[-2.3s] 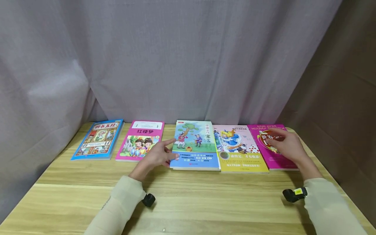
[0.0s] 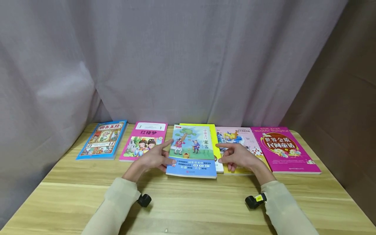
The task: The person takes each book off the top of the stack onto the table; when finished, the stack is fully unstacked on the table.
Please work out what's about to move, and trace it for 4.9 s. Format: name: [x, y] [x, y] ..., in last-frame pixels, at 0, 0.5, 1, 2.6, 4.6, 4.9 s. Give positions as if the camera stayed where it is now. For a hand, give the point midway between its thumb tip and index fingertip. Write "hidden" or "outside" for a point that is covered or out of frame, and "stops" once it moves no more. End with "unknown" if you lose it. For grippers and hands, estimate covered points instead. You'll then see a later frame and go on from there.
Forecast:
green and blue fables book: [192, 149] [190, 149] [185, 142] [89, 158] hidden [68, 197]
left hand: [181, 149] [179, 148] [175, 140] [61, 167] unknown

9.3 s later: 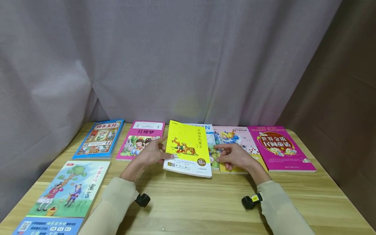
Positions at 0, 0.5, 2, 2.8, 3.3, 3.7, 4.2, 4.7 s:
yellow book with tiger cover: [187, 148] [185, 145] [128, 171] [124, 197] [126, 199] stops
left hand: [177, 144] [177, 139] [111, 166] [106, 192] [108, 198] [111, 201] stops

